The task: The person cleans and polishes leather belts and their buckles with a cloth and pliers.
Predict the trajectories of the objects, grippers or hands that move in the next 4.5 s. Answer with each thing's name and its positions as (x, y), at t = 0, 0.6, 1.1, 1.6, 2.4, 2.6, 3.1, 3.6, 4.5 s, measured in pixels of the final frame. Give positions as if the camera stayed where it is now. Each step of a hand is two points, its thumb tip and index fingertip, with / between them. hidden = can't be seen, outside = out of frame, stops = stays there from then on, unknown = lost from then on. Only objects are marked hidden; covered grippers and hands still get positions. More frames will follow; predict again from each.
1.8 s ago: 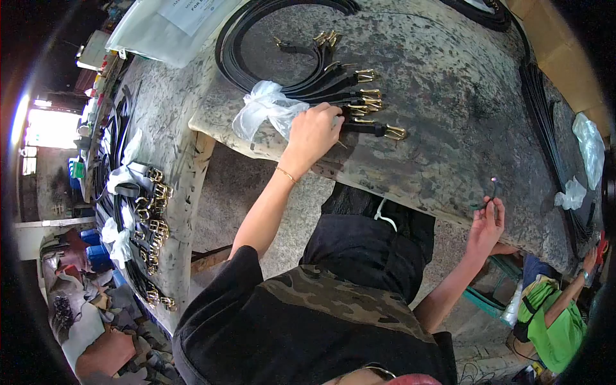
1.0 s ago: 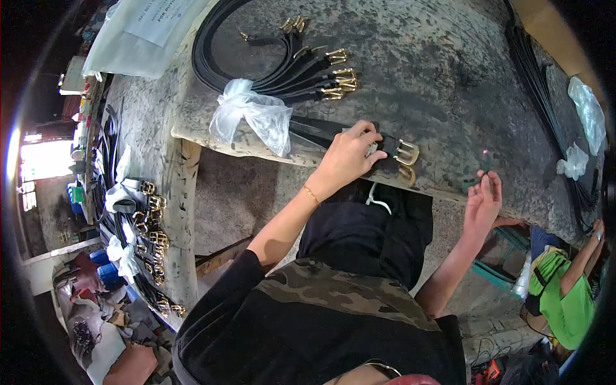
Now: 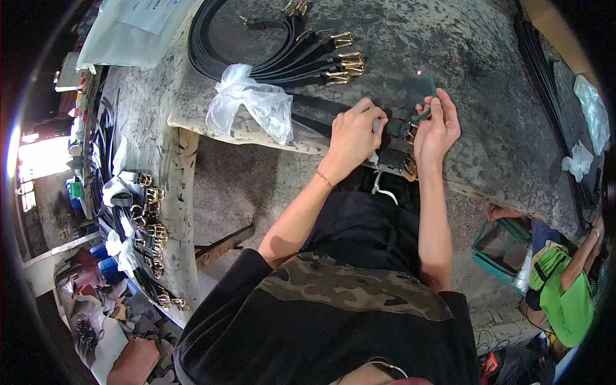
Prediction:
black leather belt with gold buckle: (322, 105) (327, 102) (325, 101) (325, 101) (333, 101) (334, 101) (338, 102) stops
small grey cloth: (375, 130) (370, 131) (370, 128) (370, 130) (387, 114) (373, 128) (384, 134) (381, 132) (390, 134)
curved green smouldering coil piece: (432, 91) (416, 106) (409, 111) (409, 112) (432, 109) (435, 110) (441, 120) (423, 126) (438, 124)
left hand: (384, 122)/(382, 118) (381, 117)/(380, 113) (381, 113)/(380, 109) (379, 111)/(377, 108) (387, 128)/(392, 112) (385, 136)/(384, 131) (400, 135)/(400, 118) (394, 123)/(392, 119) (393, 128)/(382, 117)
right hand: (436, 99)/(436, 89) (421, 111)/(423, 111) (414, 118)/(416, 119) (412, 116)/(415, 120) (438, 117)/(437, 115) (440, 118)/(440, 115) (446, 127)/(447, 125) (426, 132)/(430, 134) (442, 129)/(443, 130)

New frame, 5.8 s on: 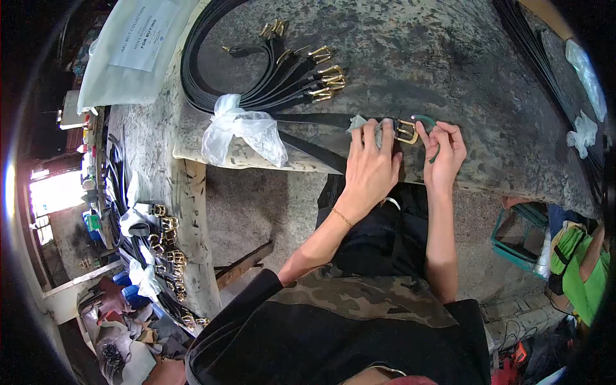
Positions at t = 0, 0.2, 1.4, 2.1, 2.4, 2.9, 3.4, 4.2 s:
black leather belt with gold buckle: (327, 119) (327, 120) (320, 129) stops
small grey cloth: (366, 127) (371, 128) (367, 146) (363, 156) (364, 158) (363, 156) (366, 156) (367, 163)
curved green smouldering coil piece: (430, 122) (430, 122) (431, 120) (432, 118) (432, 118) (430, 117) (401, 117) (393, 126)
left hand: (397, 155)/(392, 124) (394, 152)/(377, 121) (377, 136)/(368, 123) (369, 141)/(374, 124) (370, 143)/(373, 134) (374, 148)/(377, 132) (372, 149)/(368, 138) (363, 181)/(362, 142)
right hand: (436, 128)/(436, 125) (435, 128)/(435, 125) (436, 125)/(435, 123) (436, 125)/(434, 122) (436, 125)/(434, 122) (435, 124)/(432, 122) (408, 121)/(408, 120) (398, 131)/(402, 130)

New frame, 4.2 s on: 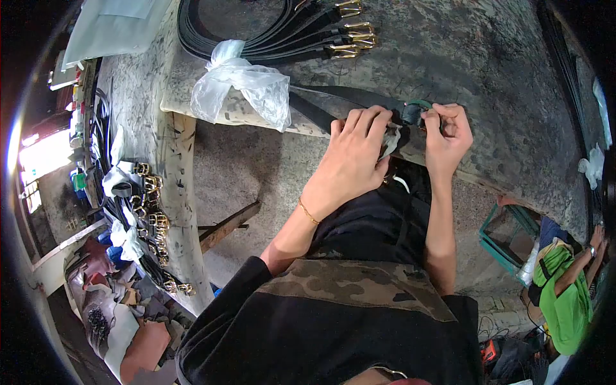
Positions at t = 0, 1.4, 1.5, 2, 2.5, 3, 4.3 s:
black leather belt with gold buckle: (342, 92) (340, 93) (339, 92) (341, 93) (326, 92) (338, 92) (338, 92)
small grey cloth: (390, 140) (387, 133) (387, 133) (387, 134) (394, 117) (402, 117) (394, 133)
curved green smouldering coil piece: (424, 104) (426, 103) (426, 102) (424, 103) (439, 101) (451, 100) (451, 100)
left hand: (381, 158)/(389, 115) (366, 137)/(384, 116) (365, 136)/(383, 116) (365, 136)/(384, 115) (382, 112)/(385, 93) (395, 133)/(405, 106) (388, 134)/(408, 105)
right hand: (428, 110)/(434, 111) (430, 109)/(433, 109) (431, 107)/(435, 109) (429, 109)/(432, 110) (448, 107)/(447, 107) (456, 110)/(457, 107) (457, 109)/(457, 107)

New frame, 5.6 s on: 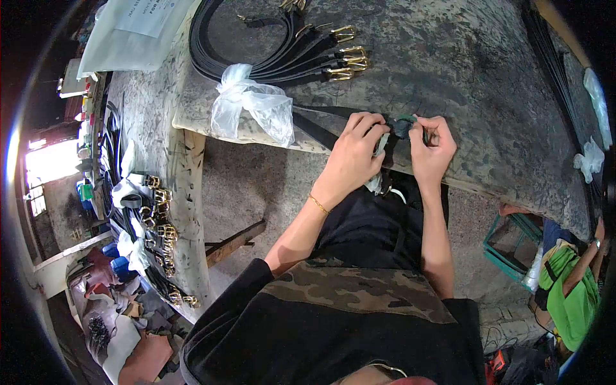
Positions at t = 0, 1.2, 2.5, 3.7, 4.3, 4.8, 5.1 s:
small grey cloth: (380, 148) (394, 126) (388, 141) (378, 144) (381, 146) stops
curved green smouldering coil piece: (411, 118) (432, 114) (432, 113) (432, 113) (439, 113) (429, 123) (427, 124)
left hand: (379, 150)/(386, 129) (399, 136)/(399, 122) (384, 150)/(392, 128) (391, 133)/(389, 126) (399, 138)/(399, 118) (400, 136)/(399, 128) (397, 135)/(397, 129)
right hand: (415, 125)/(419, 123) (439, 121)/(438, 121) (439, 121)/(438, 120) (439, 120)/(438, 119) (445, 119)/(444, 118) (435, 128)/(437, 130) (433, 131)/(436, 134)

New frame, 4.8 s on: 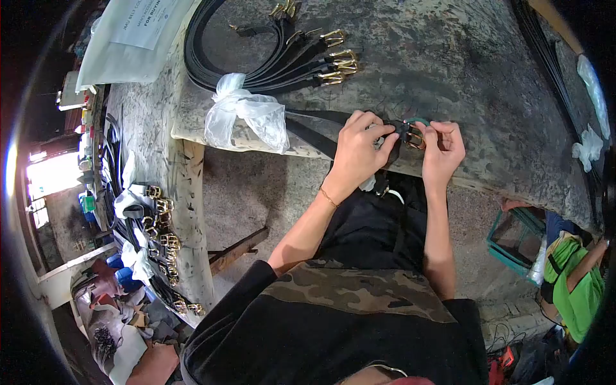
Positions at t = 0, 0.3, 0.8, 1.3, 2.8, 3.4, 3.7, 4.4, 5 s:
curved green smouldering coil piece: (422, 121) (420, 123) (418, 123) (421, 122) (402, 131) (427, 118) (436, 117) (515, 179) (530, 199)
left hand: (393, 136)/(391, 129) (390, 135)/(389, 129) (391, 133)/(389, 130) (384, 134)/(382, 129) (375, 132)/(374, 129) (368, 112)/(361, 121) (379, 144)/(382, 130) (385, 152)/(381, 141) (382, 157)/(378, 151)
right hand: (428, 126)/(430, 128) (426, 129)/(429, 132) (424, 130)/(428, 133) (428, 127)/(430, 131) (410, 132)/(412, 134) (433, 123)/(432, 124) (442, 124)/(443, 123) (516, 188)/(518, 185) (524, 210)/(530, 205)

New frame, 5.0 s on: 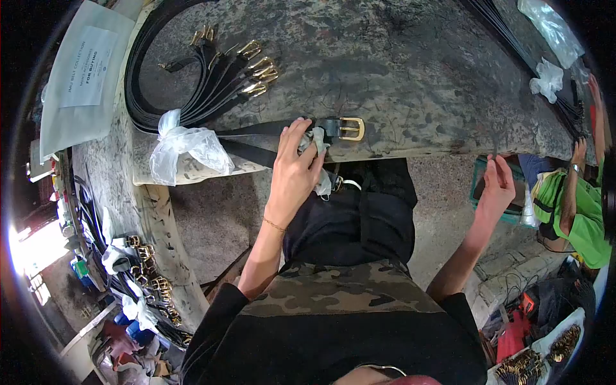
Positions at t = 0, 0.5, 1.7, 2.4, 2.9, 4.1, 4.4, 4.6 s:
curved green smouldering coil piece: (495, 148) (464, 140) (496, 153) (499, 144) (498, 138) (481, 139) stops
right hand: (491, 162)/(497, 155) (465, 156)/(467, 149) (495, 162)/(495, 158) (499, 164)/(502, 151) (502, 143)/(506, 136) (349, 135)/(349, 111) (345, 136)/(340, 114) (344, 137)/(336, 119)

